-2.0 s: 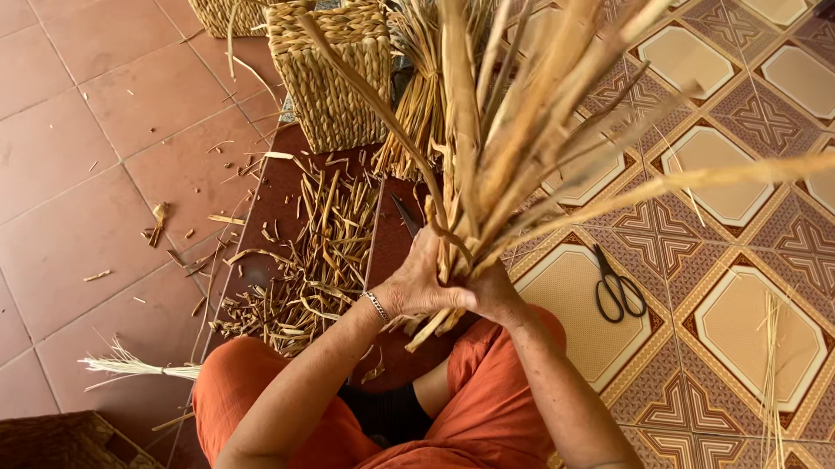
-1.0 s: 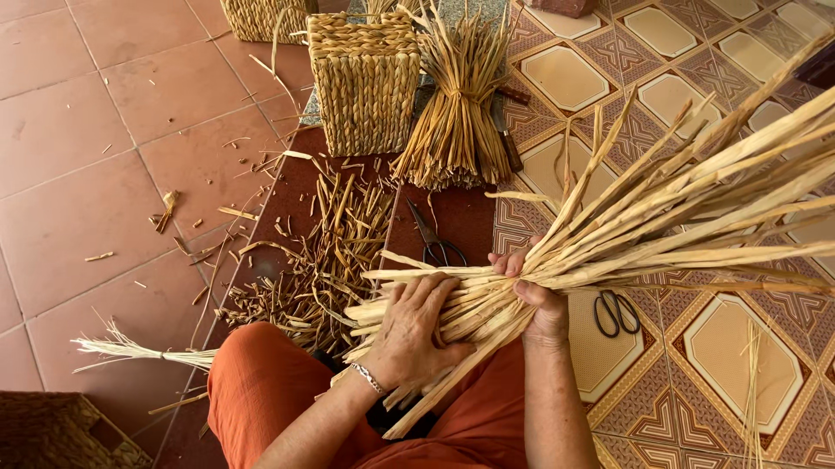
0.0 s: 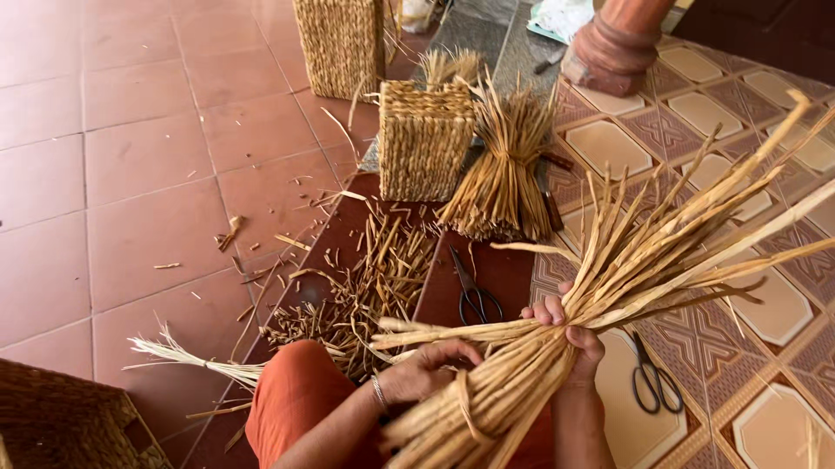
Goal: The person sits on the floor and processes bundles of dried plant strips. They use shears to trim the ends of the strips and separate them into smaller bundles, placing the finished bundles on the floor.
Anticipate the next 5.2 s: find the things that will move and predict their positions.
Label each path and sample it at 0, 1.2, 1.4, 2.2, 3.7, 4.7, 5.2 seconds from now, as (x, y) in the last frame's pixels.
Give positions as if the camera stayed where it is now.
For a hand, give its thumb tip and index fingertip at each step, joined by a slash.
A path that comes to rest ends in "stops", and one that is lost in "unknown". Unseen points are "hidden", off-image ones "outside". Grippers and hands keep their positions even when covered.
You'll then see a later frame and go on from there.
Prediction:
large bundle of dried plant strips: (568, 328) (551, 316) (547, 320) (567, 320) (551, 255) (425, 251) (286, 333)
small ring of plant fibre: (467, 406) (444, 370) (438, 390) (395, 380) (477, 384) stops
left hand: (465, 380)/(482, 369) (385, 375)/(397, 370) (376, 373)/(395, 385) (410, 406)/(395, 389) (545, 314)/(508, 201) (451, 269)/(440, 234) (315, 344)/(308, 336)
right hand: (571, 327)/(565, 285) (553, 307)/(554, 280) (549, 314)/(552, 282) (561, 303)/(573, 286) (521, 254)/(548, 217) (508, 232)/(446, 239) (380, 361)/(382, 348)

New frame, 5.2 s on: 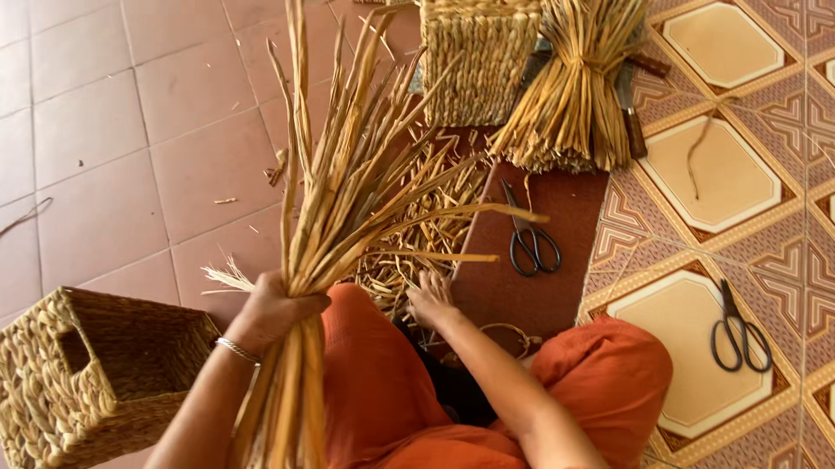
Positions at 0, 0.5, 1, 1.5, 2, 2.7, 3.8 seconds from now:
large bundle of dried plant strips: (298, 289) (368, 271) (377, 273) (369, 268) (374, 300) (367, 324) (356, 300)
single brownish dried strip: hidden hidden (417, 324) (423, 323) (358, 353) (360, 291) (363, 300)
left hand: (326, 300)/(321, 291) (382, 294)/(384, 284) (391, 298)/(396, 278) (385, 293)/(387, 257) (383, 314)/(375, 255) (388, 324)/(383, 304) (347, 276)/(344, 277)
right hand: (404, 310)/(407, 297) (394, 273)/(393, 268) (391, 273)/(394, 274) (415, 312)/(407, 303) (380, 337)/(377, 324) (371, 301)/(378, 293) (421, 349)/(410, 342)

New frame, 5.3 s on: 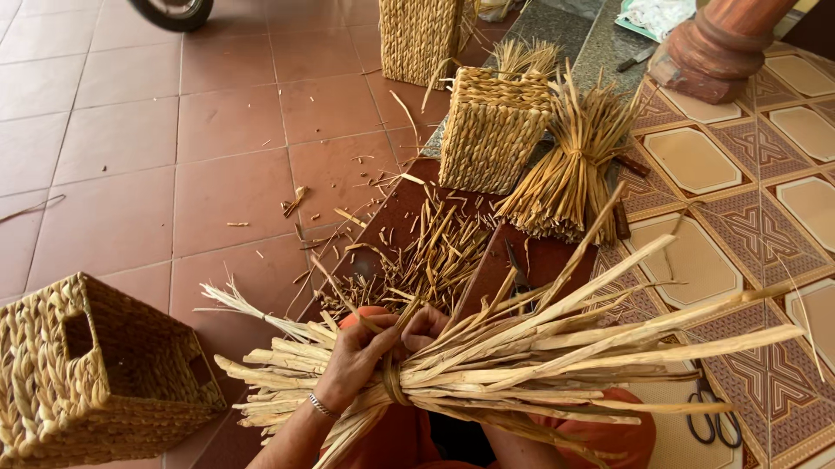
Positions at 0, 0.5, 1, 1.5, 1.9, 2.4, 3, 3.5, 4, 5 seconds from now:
large bundle of dried plant strips: (398, 380) (401, 387) (404, 395) (407, 399) (407, 403) (399, 393) (404, 381) (385, 329) (351, 309) (382, 304)
long black shears: (521, 280) (521, 280) (521, 280) (521, 280) (521, 280) (521, 280) (521, 280) (521, 280) (545, 284) (549, 312)
single brownish dried strip: (391, 378) (392, 386) (394, 401) (403, 402) (401, 407) (396, 399) (401, 383) (384, 329) (349, 310) (383, 308)
left hand: (394, 330)/(402, 324) (402, 353)/(398, 346) (412, 349)/(411, 341) (418, 361)/(415, 348) (417, 368)/(414, 355) (408, 370)/(410, 358) (397, 406)/(404, 343) (399, 355)/(387, 313) (372, 319)/(351, 293) (377, 278)/(370, 281)
right hand: (413, 332)/(410, 324) (412, 341)/(408, 334) (413, 355)/(405, 342) (423, 358)/(404, 350) (418, 350)/(409, 346) (406, 350)/(398, 351) (398, 335)/(386, 327) (436, 341)/(438, 336) (520, 312)/(529, 296) (505, 346)/(523, 313)

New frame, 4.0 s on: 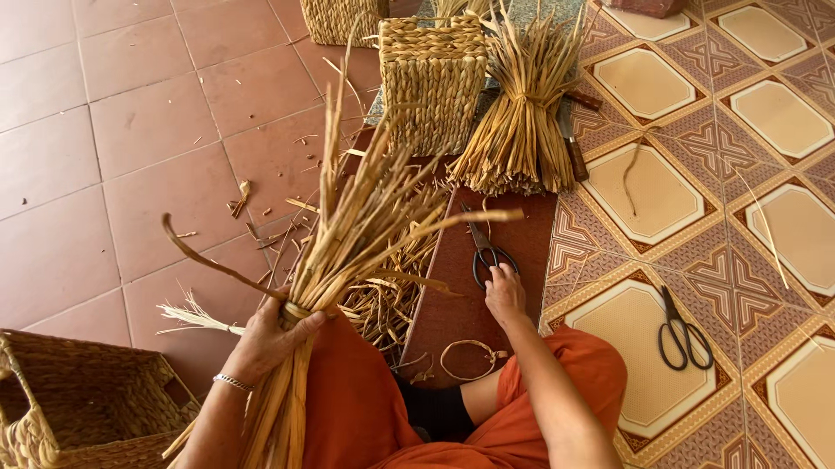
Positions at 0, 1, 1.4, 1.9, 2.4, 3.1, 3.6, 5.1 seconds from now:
large bundle of dried plant strips: (298, 310) (332, 297) (336, 293) (319, 306) (298, 316) (296, 327) stops
long black shears: (485, 250) (466, 300) (381, 297) (470, 274) (547, 277) (502, 351) (472, 341) (498, 279)
single brownish dried strip: (295, 311) (334, 301) (340, 300) (314, 304) (291, 319) (290, 332) stops
left hand: (320, 317)/(297, 292) (320, 271)/(315, 275) (329, 278)/(324, 280) (343, 299)/(315, 275) (326, 330)/(302, 295) (328, 338)/(302, 300) stops
right hand: (482, 274)/(489, 256) (459, 320)/(476, 280) (401, 317)/(423, 270) (471, 285)/(463, 263) (541, 285)/(531, 265) (511, 359)/(478, 329) (467, 346)/(446, 330) (477, 293)/(465, 271)

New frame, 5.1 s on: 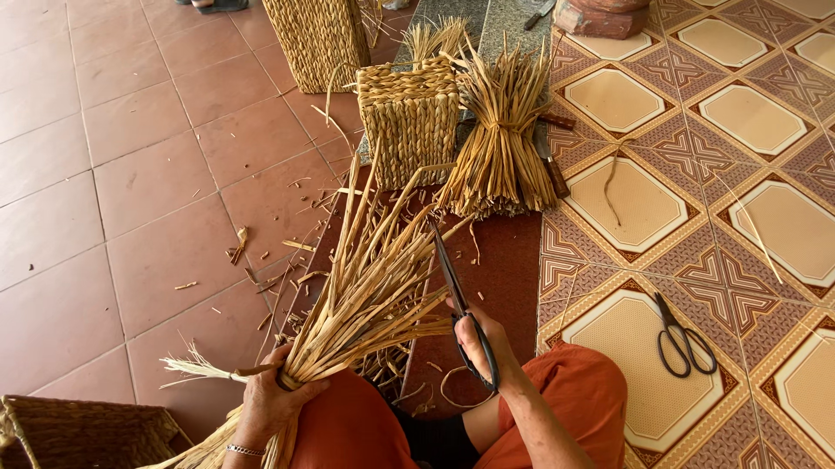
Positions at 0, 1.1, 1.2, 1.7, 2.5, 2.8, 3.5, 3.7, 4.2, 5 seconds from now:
large bundle of dried plant strips: (294, 373) (267, 380) (267, 381) (272, 389) (267, 393) (276, 395) (285, 391) (287, 392) (289, 392) (295, 389)
long black shears: (463, 310) (471, 338) (461, 338) (445, 337) (464, 320) (488, 327) (477, 343) (479, 343) (493, 357) (494, 343)
single brownish dried strip: (287, 379) (267, 390) (269, 391) (273, 401) (266, 406) (276, 407) (271, 392) (272, 392) (278, 394) (284, 392)
left hand: (325, 384)/(292, 344) (270, 366)/(280, 348) (273, 366)/(283, 351) (280, 385)/(291, 355) (270, 384)/(284, 351) (285, 388)/(295, 360) (300, 404)/(308, 366) (303, 405)/(309, 366) (311, 405)/(310, 360) (323, 406)/(323, 359)
right hand: (463, 321)/(452, 300) (472, 361)/(457, 329) (464, 362)/(448, 327) (457, 358)/(436, 333) (461, 343)/(452, 310) (494, 357)/(480, 317) (477, 355)/(470, 325) (478, 355)/(471, 329) (494, 375)/(482, 334) (499, 359)/(477, 338)

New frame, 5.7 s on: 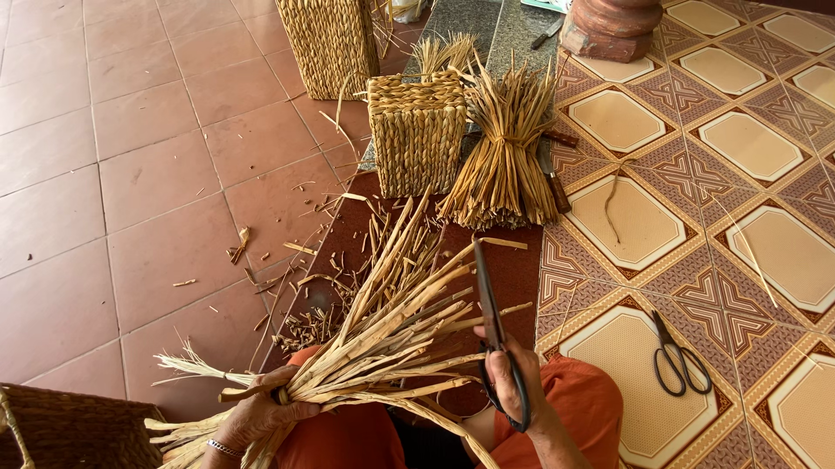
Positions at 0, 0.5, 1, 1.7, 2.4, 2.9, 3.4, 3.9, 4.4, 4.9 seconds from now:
large bundle of dried plant strips: (292, 390) (270, 405) (193, 277) (357, 249) (365, 324) (457, 247) (659, 28) (527, 121) (529, 117) (528, 125)
long black shears: (496, 339) (553, 331) (501, 319) (509, 330) stops
single brownish dried strip: (282, 393) (263, 411) (190, 284) (360, 252) (367, 324) (457, 247) (660, 24) (527, 120) (529, 114) (527, 121)
left hand: (320, 412)/(319, 351) (300, 445)/(259, 365) (226, 281)/(177, 253) (352, 250)/(369, 243) (349, 293)/(344, 282) (332, 276)/(300, 272) (362, 309)/(347, 304) (383, 322)/(372, 319) (394, 316)/(389, 311) (388, 338)/(386, 324)
right hand: (499, 353)/(479, 328) (537, 318)/(534, 323) (492, 335)/(507, 304) (486, 330)/(494, 284) (446, 440)/(442, 382) (504, 408)/(509, 354) (630, 164)/(662, 117) (522, 182)/(555, 163) (538, 175)/(563, 165) (487, 272)/(488, 268)

